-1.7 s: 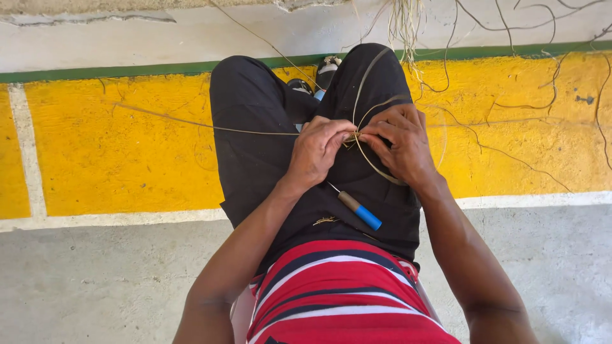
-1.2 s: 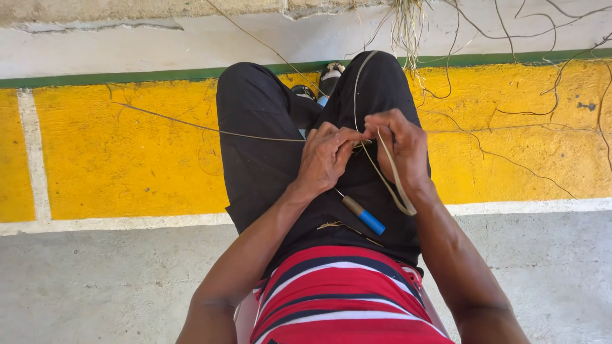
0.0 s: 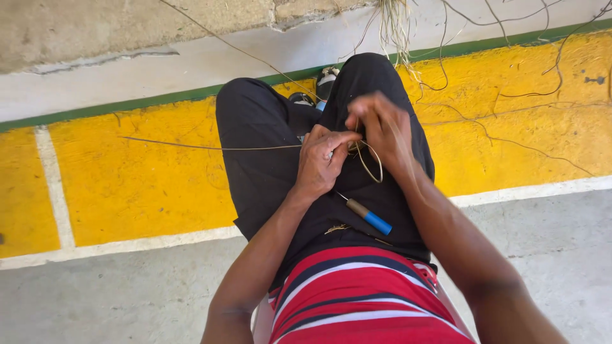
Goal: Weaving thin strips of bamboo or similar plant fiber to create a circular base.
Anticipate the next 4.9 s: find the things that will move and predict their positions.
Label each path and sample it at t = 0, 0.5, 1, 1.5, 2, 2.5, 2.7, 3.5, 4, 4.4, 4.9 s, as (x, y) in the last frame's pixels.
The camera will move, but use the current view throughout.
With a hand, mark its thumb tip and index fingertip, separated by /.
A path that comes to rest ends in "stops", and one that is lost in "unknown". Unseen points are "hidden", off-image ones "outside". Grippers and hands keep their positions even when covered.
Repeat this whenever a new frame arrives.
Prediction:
awl with blue handle: (367, 216) (367, 216) (354, 214) (377, 164) (368, 163) (372, 163) (373, 165) (369, 162) (372, 166) (374, 159) (379, 166)
long pale fiber weaving strip: (376, 178) (365, 135) (353, 90) (313, 101) (311, 98) (319, 106) (324, 101) (324, 104) (322, 106) (336, 104) (327, 104)
left hand: (348, 145)/(358, 138) (345, 142)/(350, 131) (357, 139)/(349, 132) (353, 139)/(349, 133) (353, 142)/(349, 136) (354, 142)/(350, 133) (354, 142)/(351, 133) (354, 145)/(354, 134) (354, 146)/(355, 135) (357, 140)/(350, 127) (359, 143)/(355, 132)

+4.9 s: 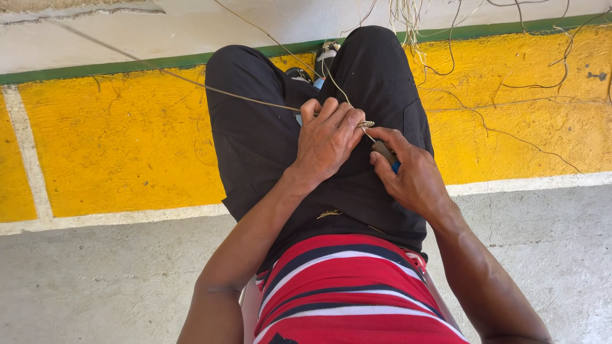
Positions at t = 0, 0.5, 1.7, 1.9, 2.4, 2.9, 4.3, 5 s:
small round woven fiber base: (364, 124) (364, 127) (357, 140) (350, 150) (352, 152) (353, 146) (345, 129) (341, 132)
awl with blue handle: (384, 154) (379, 152) (370, 215) stops
long pale fiber weaving strip: (334, 82) (329, 85) (341, 90) (340, 93) (342, 95) (340, 93) (383, 90) (358, 70)
left hand: (365, 128)/(362, 115) (360, 130)/(361, 119) (360, 145)/(351, 134) (354, 159)/(346, 145) (347, 154)/(350, 146) (350, 143)/(351, 140) (342, 120)/(349, 117) (336, 130)/(347, 120)
right hand: (372, 157)/(370, 129) (370, 153)/(368, 130) (364, 207)/(363, 179) (362, 159)/(364, 148) (363, 158)/(366, 148) (355, 128)/(356, 126) outside/(610, 108) (354, 139)/(357, 135)

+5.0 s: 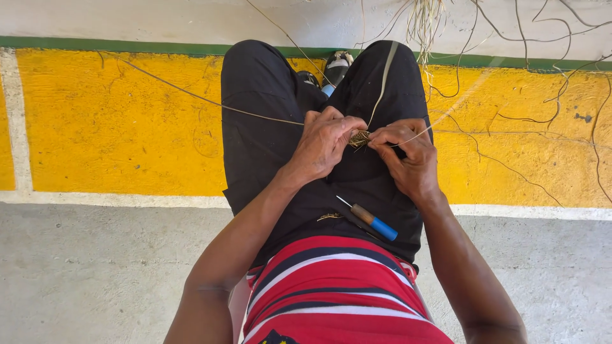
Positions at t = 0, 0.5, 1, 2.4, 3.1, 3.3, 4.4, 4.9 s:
long pale fiber weaving strip: (384, 81) (387, 194) (356, 183) (422, 88) (394, 77) (393, 79) (394, 83) (394, 84)
right hand: (371, 146)/(375, 142) (383, 127)/(378, 118) (425, 20)/(415, 21) outside (383, 144)/(386, 142) stops

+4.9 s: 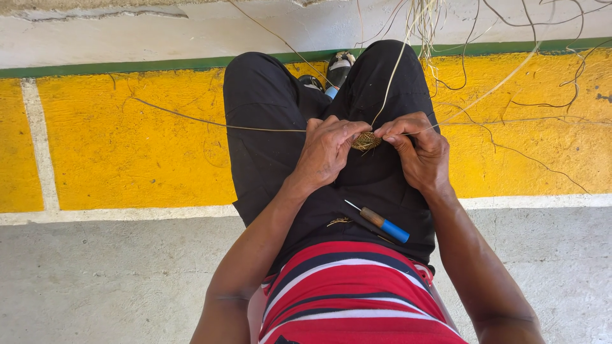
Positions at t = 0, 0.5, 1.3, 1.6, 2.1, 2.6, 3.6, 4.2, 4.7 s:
long pale fiber weaving strip: (392, 76) (394, 77) (395, 79) (393, 79) (388, 79) (394, 180) (397, 215) (406, 212) (407, 197)
left hand: (356, 136)/(368, 128) (356, 135)/(368, 127) (358, 140)/(369, 126) (359, 140)/(368, 126) (358, 147)/(367, 131) (364, 155)/(362, 150) (360, 155)/(363, 146) (364, 147)/(372, 137) (364, 145)/(376, 137)
right hand: (386, 135)/(389, 134) (383, 136)/(387, 134) (374, 145)/(372, 136) (369, 145)/(369, 140) (379, 151)/(375, 143) (368, 131)/(366, 129) (372, 159)/(371, 148) (390, 132)/(380, 123) (414, 105)/(387, 101)

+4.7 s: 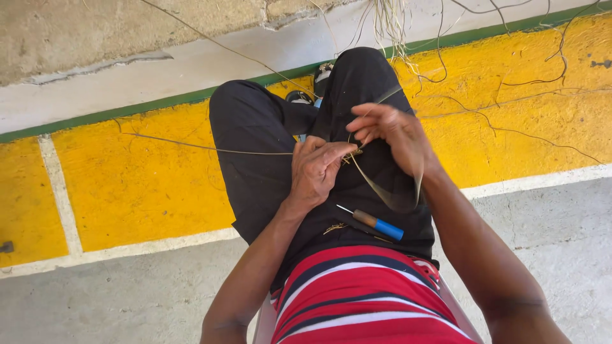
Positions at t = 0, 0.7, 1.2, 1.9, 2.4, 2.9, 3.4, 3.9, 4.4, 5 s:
long pale fiber weaving strip: (392, 201) (376, 180) (339, 98) (344, 92) (373, 100) (355, 91) (352, 93) (359, 95) (447, 234) (363, 180)
left hand: (344, 156)/(353, 146) (346, 152)/(356, 144) (340, 152)/(352, 144) (343, 151)/(345, 145) (339, 146)/(346, 148) (346, 155)/(349, 143) (346, 157)/(347, 143) (342, 158)/(348, 138) (341, 170)/(356, 147) (344, 169)/(347, 160)
right hand: (384, 111)/(359, 111) (359, 126)/(350, 119) outside (398, 106)/(390, 101) (369, 177)/(366, 172) (359, 161)/(357, 156) (353, 157)/(351, 152) (353, 157)/(352, 153) (355, 156)/(350, 151) (349, 42)/(350, 49)

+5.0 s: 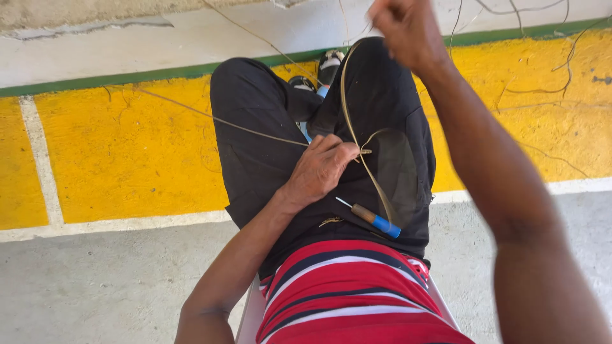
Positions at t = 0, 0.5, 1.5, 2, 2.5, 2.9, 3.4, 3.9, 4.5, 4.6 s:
small round woven fiber base: (361, 152) (361, 143) (360, 145) (367, 149) (351, 143) (353, 142) (351, 143) (351, 144) (351, 145) (356, 145)
long pale fiber weaving strip: (368, 172) (383, 179) (389, 183) (377, 128) (366, 77) (312, 102) (381, 144) (347, 83) (366, 81) (369, 90)
left hand: (351, 159)/(356, 150) (354, 147)/(359, 142) (354, 150)/(365, 139) (358, 153)/(370, 144) (341, 140)/(351, 134) (352, 142)/(354, 143) (345, 127)/(352, 134) (352, 150)/(355, 127) (348, 144)/(361, 121) (349, 147)/(364, 124)
right hand: (370, 26)/(370, 34) (372, 116)/(367, 116) (357, 105)/(347, 102) unknown

